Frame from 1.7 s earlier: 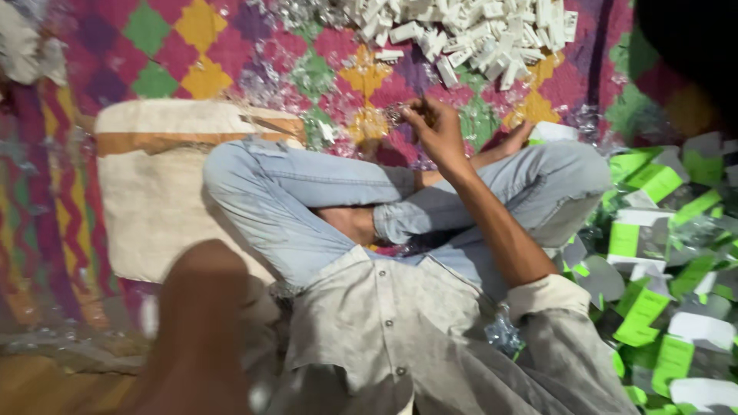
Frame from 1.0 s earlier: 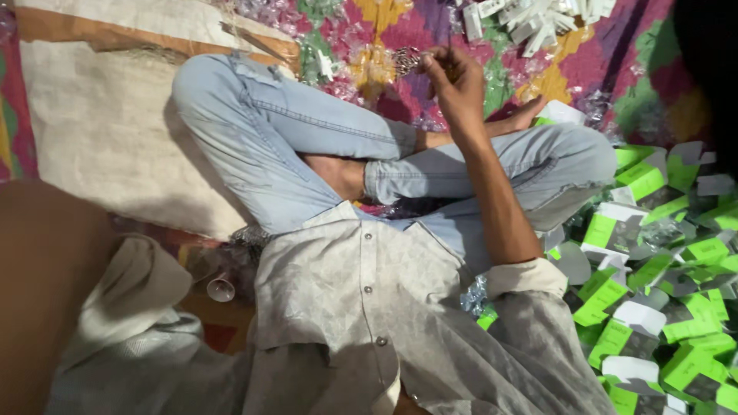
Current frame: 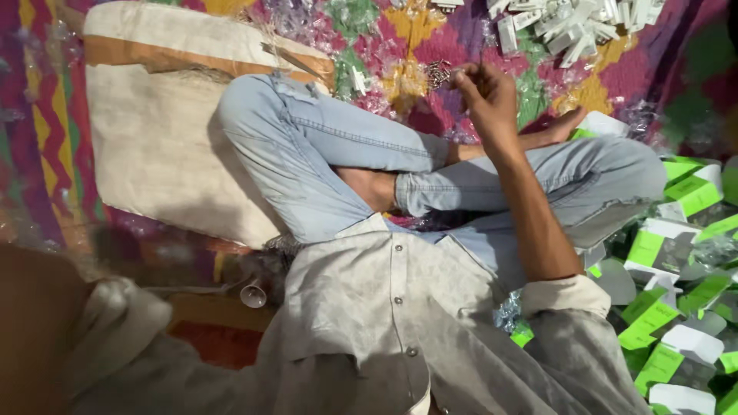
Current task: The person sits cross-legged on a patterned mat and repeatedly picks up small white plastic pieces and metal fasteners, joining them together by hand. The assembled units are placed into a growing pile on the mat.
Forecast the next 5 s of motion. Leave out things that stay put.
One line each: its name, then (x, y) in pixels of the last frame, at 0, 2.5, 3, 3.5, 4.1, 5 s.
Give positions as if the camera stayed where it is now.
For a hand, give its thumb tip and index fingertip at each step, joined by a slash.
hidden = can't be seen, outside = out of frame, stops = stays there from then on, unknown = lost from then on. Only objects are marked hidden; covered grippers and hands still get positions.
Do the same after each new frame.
small yellow-handled screwdriver: (482, 78) (476, 91) (487, 86) (474, 85) (477, 87) (470, 89)

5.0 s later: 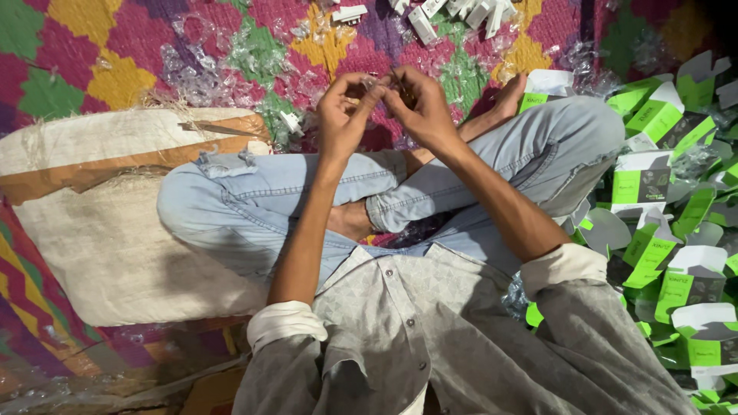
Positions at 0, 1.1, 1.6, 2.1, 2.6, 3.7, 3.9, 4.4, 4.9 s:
small yellow-handled screwdriver: (405, 91) hidden hidden (404, 92) (401, 89) (402, 94) (423, 76) (399, 96) (403, 85)
small clear plastic piece: (379, 83) (372, 97) (374, 104) (365, 91) (363, 89) (363, 95) (351, 93) (360, 94) (369, 96)
left hand: (375, 90)/(372, 84) (365, 94)/(367, 85) (365, 106)/(376, 99) (359, 97)/(357, 89) (357, 95)/(360, 90) (358, 98)/(354, 92) (351, 93)/(348, 87) (354, 93)/(355, 91) (365, 98)/(364, 97)
right hand: (381, 92)/(382, 89) (382, 105)/(385, 89) (389, 84)/(395, 77) (374, 94)/(375, 83) (381, 92)/(385, 96) (373, 96)/(376, 90) (395, 74)/(392, 72) (370, 96)/(371, 82) (383, 87)/(381, 89)

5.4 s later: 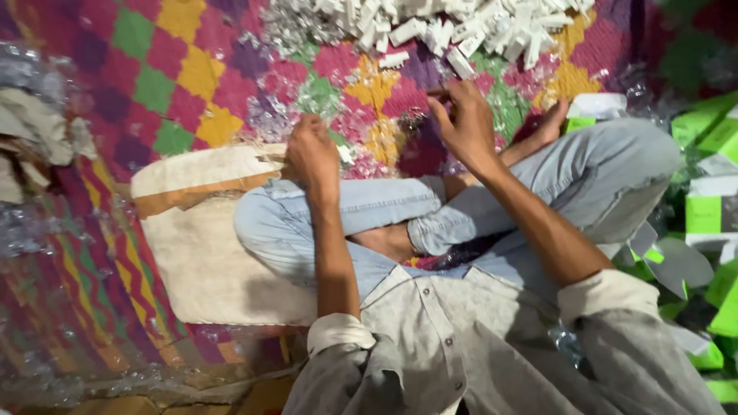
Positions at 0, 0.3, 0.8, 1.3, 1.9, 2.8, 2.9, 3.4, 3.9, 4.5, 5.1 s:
small clear plastic piece: hidden hidden hidden (368, 63) (416, 118) (406, 124) stops
left hand: (325, 125)/(316, 116) (307, 72)/(291, 55) (318, 55)/(314, 34) (367, 69)/(367, 59) (412, 124)/(405, 117) (403, 123)/(406, 115) (406, 124)/(406, 115) (405, 123)/(386, 119) (406, 124)/(385, 117) (403, 121)/(390, 112) (404, 120)/(404, 121)
right hand: (430, 104)/(433, 96) (419, 112)/(428, 111) (410, 116)/(416, 111) (413, 109)/(416, 99) (424, 122)/(426, 117) (411, 136)/(413, 125) (412, 133)/(414, 116) (413, 132)/(415, 127) (416, 130)/(427, 128) (415, 130)/(417, 127) (414, 127)/(416, 126)

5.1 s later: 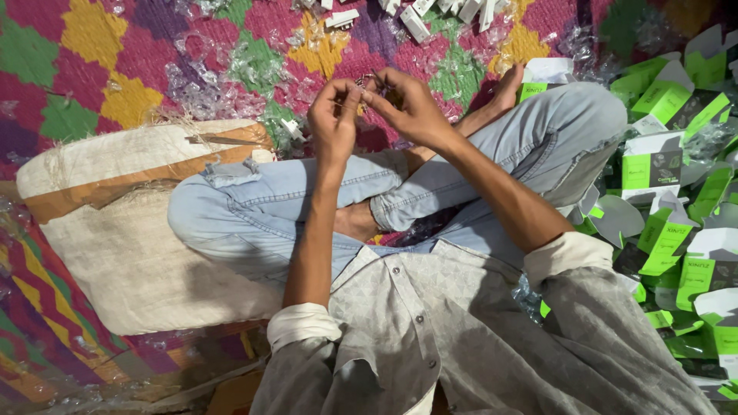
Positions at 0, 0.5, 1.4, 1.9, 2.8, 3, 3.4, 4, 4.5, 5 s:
small clear plastic piece: (361, 92) (355, 90) (390, 116) (356, 87) (364, 96) (364, 98) (340, 87) (353, 93) stops
left hand: (356, 88)/(356, 89) (352, 92)/(349, 87) (373, 110)/(383, 105) (351, 91)/(349, 84) (358, 93)/(360, 90) (357, 94)/(360, 90) (328, 87)/(331, 81) (341, 94)/(348, 83) (360, 97)/(358, 83) (350, 96)/(349, 89)
right hand: (368, 96)/(370, 94) (367, 102)/(362, 87) (385, 70)/(390, 69) (368, 92)/(368, 81) (387, 96)/(380, 95) (386, 97)/(381, 101) (368, 99)/(365, 81) (364, 106)/(357, 77) (365, 106)/(367, 98) (366, 106)/(373, 97)

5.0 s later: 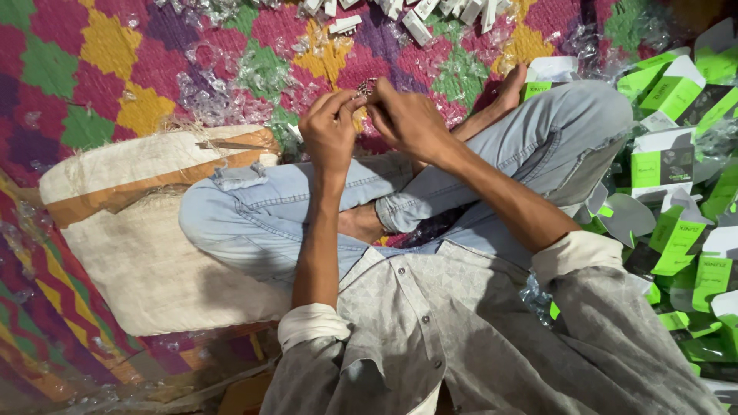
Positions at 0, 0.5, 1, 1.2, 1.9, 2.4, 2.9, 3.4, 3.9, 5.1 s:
small clear plastic piece: (360, 99) (376, 106) (368, 107) (373, 109) (357, 99) (356, 98) (363, 106) (351, 96) (361, 102) (362, 101)
left hand: (354, 100)/(353, 93) (369, 104)/(373, 102) (367, 108)/(371, 110) (373, 115)/(372, 119) (356, 100)/(354, 97) (357, 99)/(354, 97) (363, 104)/(361, 105) (348, 95)/(351, 99) (358, 96)/(357, 105) (357, 99)/(360, 102)
right hand: (370, 109)/(377, 100) (391, 85)/(397, 75) (380, 103)/(381, 94) (379, 106)/(388, 102) (399, 72)/(411, 53) (403, 66)/(411, 36) (370, 109)/(368, 101) (378, 95)/(380, 86) (367, 109)/(368, 100) (368, 108)/(370, 98)

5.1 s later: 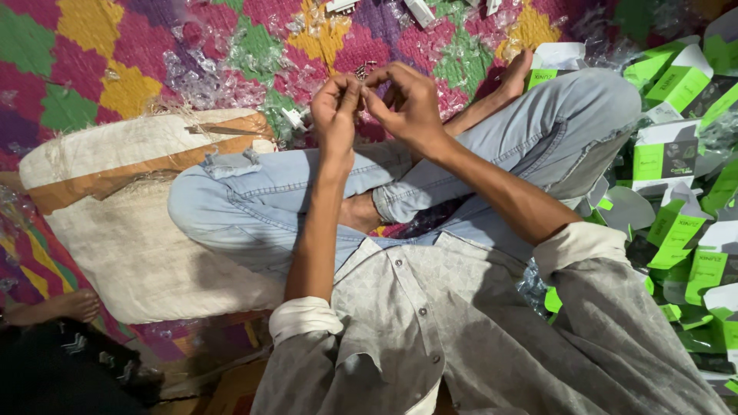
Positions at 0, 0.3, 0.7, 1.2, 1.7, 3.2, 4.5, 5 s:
small yellow-handled screwdriver: (393, 96) (383, 109) (383, 101) (386, 91) (388, 81) (387, 79) (389, 87) hidden
right hand: (367, 93)/(369, 82) (358, 103)/(365, 92) (357, 107)/(361, 88) (362, 103)/(371, 95) (369, 86)/(375, 85) (369, 86)/(374, 91) (366, 91)/(372, 85) (379, 83)/(380, 81)

